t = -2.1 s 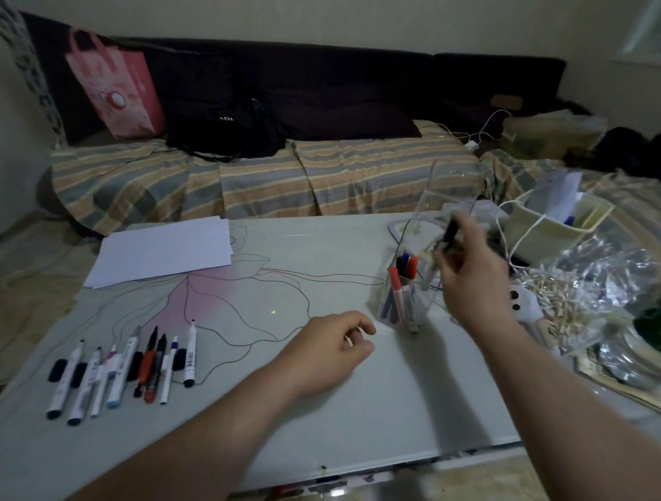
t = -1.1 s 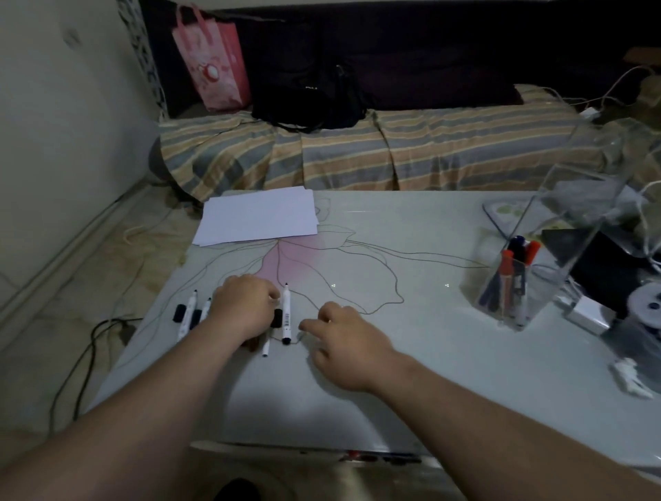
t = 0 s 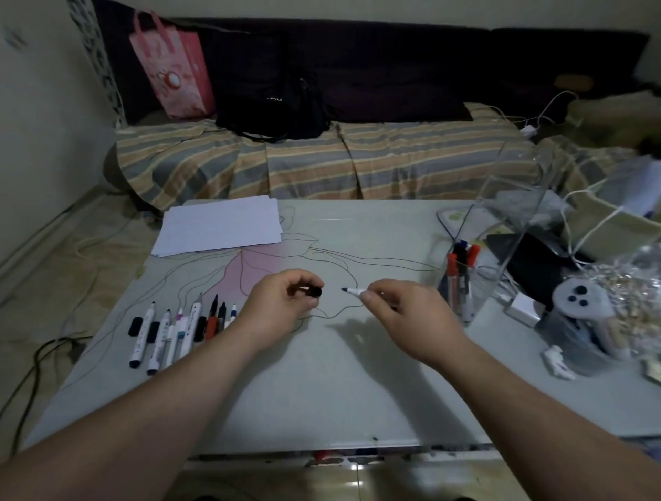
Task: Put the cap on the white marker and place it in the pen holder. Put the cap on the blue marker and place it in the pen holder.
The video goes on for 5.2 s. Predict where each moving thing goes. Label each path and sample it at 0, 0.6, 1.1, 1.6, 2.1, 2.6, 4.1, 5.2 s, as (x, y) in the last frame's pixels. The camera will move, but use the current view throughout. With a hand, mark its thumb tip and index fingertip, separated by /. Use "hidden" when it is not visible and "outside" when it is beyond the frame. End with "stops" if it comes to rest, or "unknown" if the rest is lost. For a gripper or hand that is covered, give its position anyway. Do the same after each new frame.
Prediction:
white marker with black end: (372, 295) (377, 298) (373, 298) (477, 236) (473, 282) hidden hidden hidden
black marker cap: (312, 291) (350, 294) (414, 254) (489, 207) hidden hidden hidden hidden
thin white pen with blue band: (231, 318) (231, 318) (231, 318) (231, 318) (231, 318) hidden (323, 368) (356, 299)
black marker with red end: (221, 320) (221, 320) (221, 320) (221, 320) (221, 320) (221, 320) (252, 324) (319, 334)
left hand: (314, 303)/(322, 288) (346, 291)/(356, 295) (347, 280)/(345, 301) (412, 277)/(414, 270) (417, 329)/(425, 316) (277, 311)/(291, 304) (289, 338)/(287, 339) (315, 298)/(321, 302)
right hand: (366, 290)/(372, 302) (359, 296)/(364, 295) (353, 296)/(361, 298) (467, 229)/(477, 194) (489, 266)/(472, 255) (362, 296)/(343, 287) (319, 339)/(330, 342) (344, 298)/(346, 300)

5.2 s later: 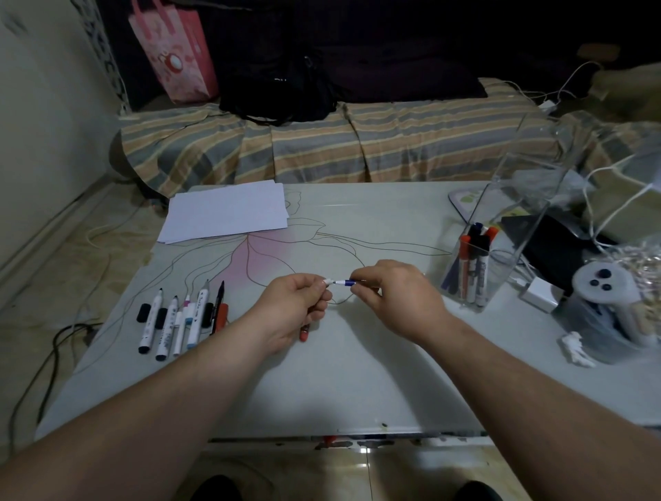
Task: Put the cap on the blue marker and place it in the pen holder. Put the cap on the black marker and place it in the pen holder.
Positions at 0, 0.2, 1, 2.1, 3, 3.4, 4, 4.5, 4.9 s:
thin white pen with blue band: (364, 284) (361, 290) (376, 281) (483, 273) stops
small white pen cap: (326, 282) (333, 289) (358, 271) hidden hidden hidden hidden hidden hidden
black marker with red end: (306, 321) (306, 321) (306, 321) (306, 321) (334, 306) (364, 283) (384, 268) (378, 272) (374, 280)
red marker cap: (221, 317) (221, 317) (221, 317) (221, 317) (271, 322) (306, 283) (327, 268) (337, 270) (348, 275)
left hand: (322, 284)/(328, 288) (326, 289)/(329, 294) (375, 268)/(368, 286) (323, 291)/(327, 293) (278, 331)/(275, 323) (312, 281)/(322, 283) (330, 268)/(337, 271) (342, 271)/(346, 276) (355, 273)/(353, 280)
right hand: (351, 284)/(354, 285) (351, 289)/(353, 289) (380, 275)/(373, 285) (406, 267)/(395, 261) (344, 314)/(345, 297) (359, 285)/(351, 293) (365, 268)/(363, 270) (358, 274)/(360, 272) (356, 275)/(361, 278)

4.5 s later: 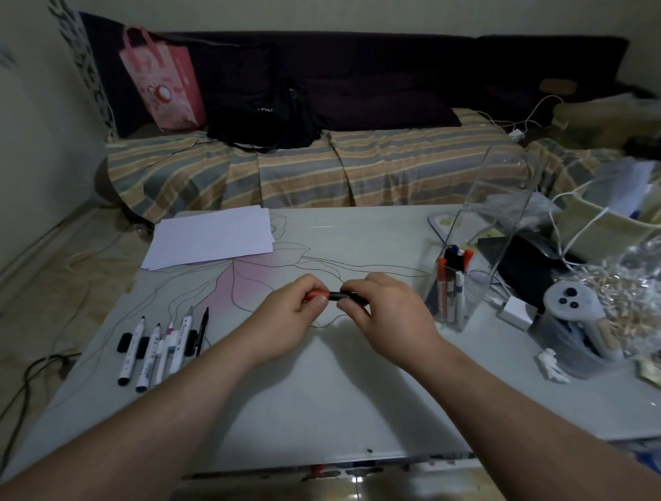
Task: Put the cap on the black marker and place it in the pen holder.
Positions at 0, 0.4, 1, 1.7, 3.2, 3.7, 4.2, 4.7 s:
black marker with red end: (354, 299) (351, 305) (496, 248) (476, 284) (467, 292) stops
red marker cap: (318, 295) (329, 301) (501, 215) (476, 260) (470, 270) stops
thin black pen: (201, 333) (201, 333) (201, 333) (201, 333) (241, 328) (301, 353) (347, 326) (338, 315)
slim black pen cap: (191, 343) (191, 343) (191, 343) (191, 343) hidden hidden (265, 342) (293, 313)
left hand: (324, 296)/(328, 301) (337, 297)/(335, 304) (414, 324)/(426, 308) (414, 342)/(426, 341) (240, 344)/(260, 333) (288, 358)/(291, 326) (269, 348)/(267, 341) (285, 314)/(298, 313)
right hand: (340, 298)/(342, 296) (337, 300)/(343, 302) (500, 230)/(517, 205) (493, 277)/(475, 235) (297, 345)/(282, 341) (297, 359)/(302, 357) (357, 333)/(351, 325) (331, 312)/(326, 308)

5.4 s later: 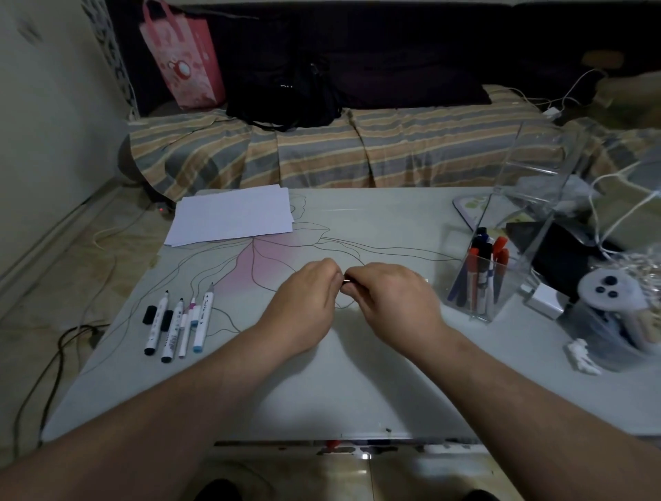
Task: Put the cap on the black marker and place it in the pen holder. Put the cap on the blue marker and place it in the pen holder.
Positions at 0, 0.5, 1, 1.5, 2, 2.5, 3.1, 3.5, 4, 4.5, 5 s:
thin black pen: (353, 281) (453, 259) (522, 268) hidden hidden hidden hidden hidden hidden hidden hidden
slim black pen cap: (381, 262) (445, 233) (521, 244) hidden hidden hidden hidden hidden hidden hidden hidden
white marker with light blue end: (203, 319) (203, 319) (203, 319) (203, 319) (203, 319) (203, 319) (340, 297) (344, 298) (347, 292) (346, 286) (376, 301)
white marker cap: (196, 314) (196, 314) (196, 314) (196, 314) hidden hidden (273, 314) (293, 298) (325, 290) (324, 284) hidden
left hand: (336, 272)/(334, 286) (401, 252)/(410, 236) (455, 311)/(472, 296) (377, 300)/(388, 299) (209, 314)/(218, 307) (236, 305)/(254, 295) (275, 322)/(276, 318) (295, 305)/(300, 298) (320, 285)/(320, 295) (332, 284)/(325, 286) (381, 298)/(374, 302)
right hand: (344, 285)/(354, 291) (434, 251)/(421, 245) (513, 255)/(500, 234) (423, 276)/(405, 267) (312, 315)/(294, 309) (309, 336)/(291, 326) (350, 321)/(344, 303) (331, 297)/(344, 299) (335, 290)/(345, 292) (332, 287)/(348, 291) (379, 311)/(384, 310)

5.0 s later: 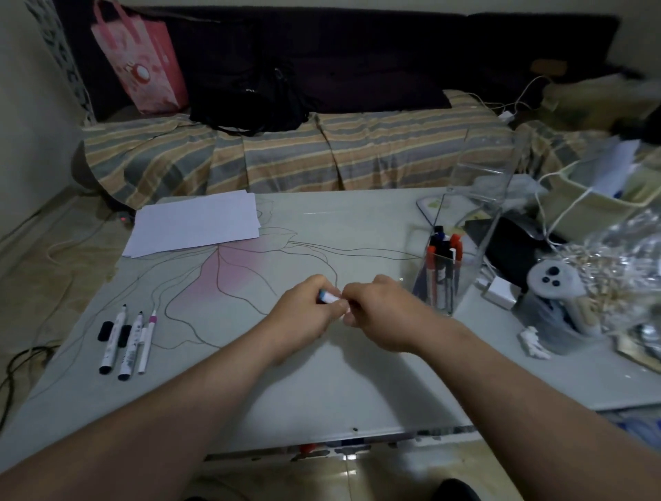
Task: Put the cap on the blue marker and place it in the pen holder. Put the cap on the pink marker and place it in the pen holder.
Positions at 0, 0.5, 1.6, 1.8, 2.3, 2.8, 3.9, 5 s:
white marker with light blue end: (339, 303) (500, 210) (453, 267) stops
thin white pen with pink band: (148, 343) (148, 343) (148, 343) (148, 343) (148, 343) (262, 370) (307, 303) (388, 288)
small white pen cap: hidden hidden hidden hidden (181, 328) hidden (272, 305) (392, 242)
left hand: (344, 299)/(336, 303) (441, 302)/(454, 286) (167, 329)/(180, 317) (165, 338)/(185, 322) (155, 330)/(173, 317) (230, 340)/(236, 333) (266, 316)/(269, 307) (376, 268)/(374, 282)
right hand: (342, 312)/(348, 311) (484, 219)/(503, 181) (292, 316)/(279, 314) (282, 319)/(270, 318) (273, 351)/(256, 341) (251, 365)/(261, 352) (286, 299)/(293, 301) (387, 264)/(381, 271)

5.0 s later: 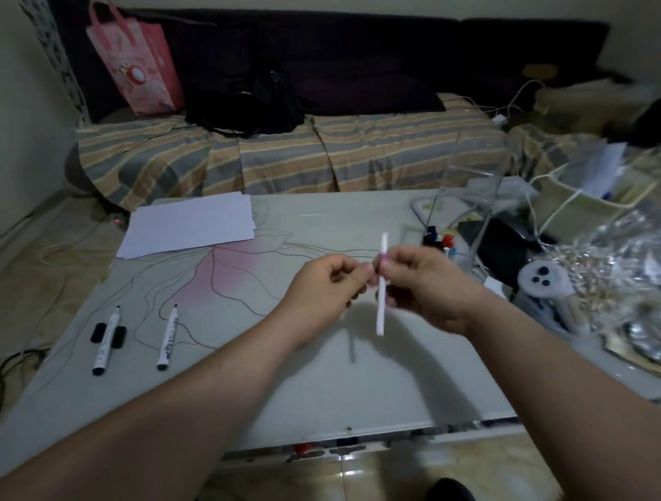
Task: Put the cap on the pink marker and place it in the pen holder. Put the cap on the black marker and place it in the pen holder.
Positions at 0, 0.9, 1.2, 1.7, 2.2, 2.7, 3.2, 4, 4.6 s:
white marker with black end: (167, 338) (167, 338) (167, 338) (167, 338) (198, 324) (280, 304) (311, 305) (341, 282) (455, 276)
black marker cap: (119, 337) (119, 337) (119, 337) (116, 331) (159, 339) (211, 315) (276, 302) (323, 268) hidden
left hand: (369, 268)/(368, 282) (387, 305)/(392, 309) (273, 298)/(296, 294) (119, 330)/(117, 325) (166, 349)/(167, 337) (216, 330)/(217, 314) (284, 307)/(289, 294) (339, 261)/(331, 264) (420, 312)/(432, 304)
right hand: (380, 264)/(374, 270) (468, 255)/(461, 233) (350, 299)/(331, 287) (162, 384)/(162, 342) (189, 350)/(200, 332) (286, 308)/(277, 303) (295, 303)/(302, 298) (335, 281)/(321, 255) (461, 255)/(456, 253)

